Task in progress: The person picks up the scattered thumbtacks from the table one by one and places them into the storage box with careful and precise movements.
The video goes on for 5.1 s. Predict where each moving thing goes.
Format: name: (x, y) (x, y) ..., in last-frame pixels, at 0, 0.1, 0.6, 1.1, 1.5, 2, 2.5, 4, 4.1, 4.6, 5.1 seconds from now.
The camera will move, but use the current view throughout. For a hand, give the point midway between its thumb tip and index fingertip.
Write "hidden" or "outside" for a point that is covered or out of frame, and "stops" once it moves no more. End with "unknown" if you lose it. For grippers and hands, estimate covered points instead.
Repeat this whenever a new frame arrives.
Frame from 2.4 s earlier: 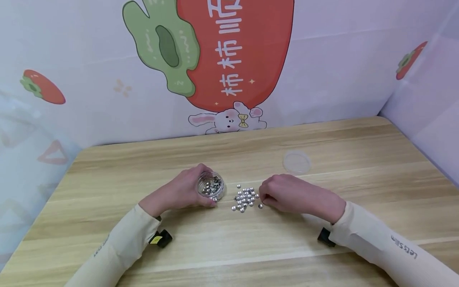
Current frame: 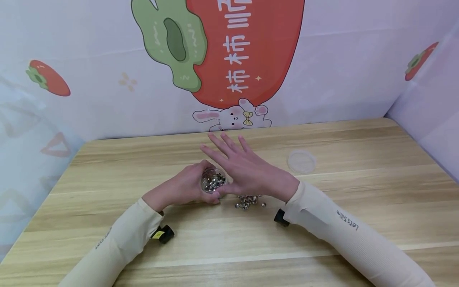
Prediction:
silver thumbtack: (256, 187) (256, 187) (256, 187) (256, 187) (256, 187) (256, 187) (254, 186) (234, 176) (225, 174) (214, 173) hidden
right hand: (203, 172) (203, 172) (214, 171) (247, 166) (249, 171) (251, 183) (253, 190) (231, 179) (223, 178) (212, 175) (205, 170)

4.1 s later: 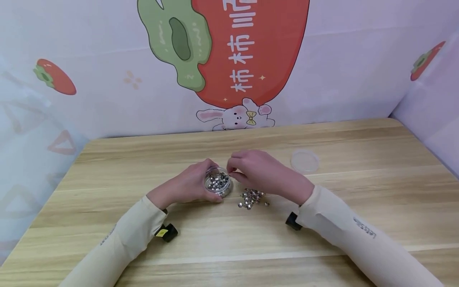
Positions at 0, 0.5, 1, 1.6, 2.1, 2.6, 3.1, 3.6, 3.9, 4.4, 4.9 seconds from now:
silver thumbtack: (229, 174) (218, 172) hidden hidden hidden hidden hidden hidden hidden hidden hidden
silver thumbtack: hidden hidden hidden hidden hidden hidden (263, 192) (263, 191) (262, 184) (228, 173) hidden
right hand: (227, 177) (215, 175) (209, 169) (215, 175) (250, 175) (253, 181) (263, 195) (264, 194) (263, 188) (227, 178) (211, 169)

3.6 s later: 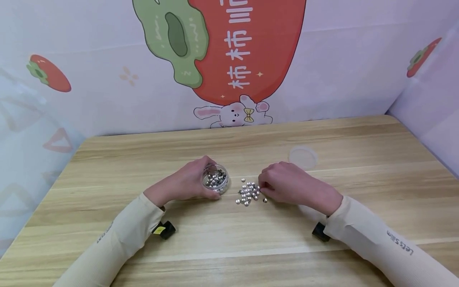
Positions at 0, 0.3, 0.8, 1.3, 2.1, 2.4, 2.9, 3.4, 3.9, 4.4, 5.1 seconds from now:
silver thumbtack: (260, 188) (260, 181) (226, 170) hidden hidden hidden hidden hidden hidden hidden hidden
silver thumbtack: (265, 200) (265, 200) (265, 200) (265, 200) (265, 200) (265, 200) (265, 200) (265, 200) (263, 199) (250, 177) hidden
right hand: (262, 191) (261, 185) (224, 175) (208, 166) (208, 172) (234, 178) (252, 184) (262, 200) (264, 200) (250, 180) (210, 169)

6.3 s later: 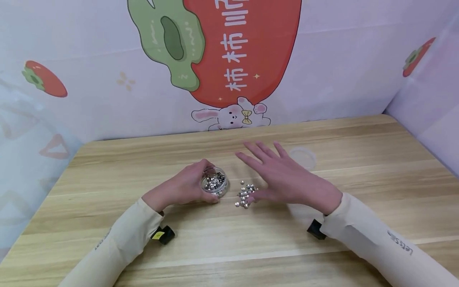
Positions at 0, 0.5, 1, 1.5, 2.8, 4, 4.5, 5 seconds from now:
silver thumbtack: (257, 189) (256, 188) (256, 188) (256, 188) (215, 172) hidden hidden hidden
right hand: (238, 178) (245, 181) (254, 190) (254, 190) (213, 173) unknown

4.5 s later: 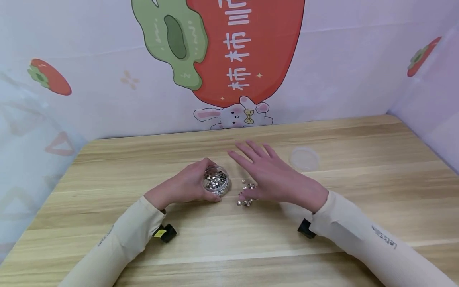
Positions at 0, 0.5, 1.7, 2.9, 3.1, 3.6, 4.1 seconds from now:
silver thumbtack: (253, 183) (253, 183) (250, 183) (211, 162) (211, 161) hidden hidden
left hand: (214, 184) (214, 179) (212, 180) (211, 176) stops
right hand: (229, 177) (239, 172) (250, 188) (209, 164) (209, 163) (201, 161) (206, 162)

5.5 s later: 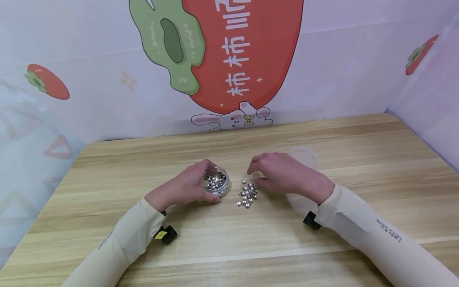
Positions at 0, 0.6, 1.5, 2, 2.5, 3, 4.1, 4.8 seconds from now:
silver thumbtack: (250, 185) (251, 184) (252, 170) (220, 170) (218, 170) hidden hidden hidden
right hand: (247, 181) (251, 187) (249, 173) (221, 174) (216, 173) (212, 170) (235, 177) (240, 182)

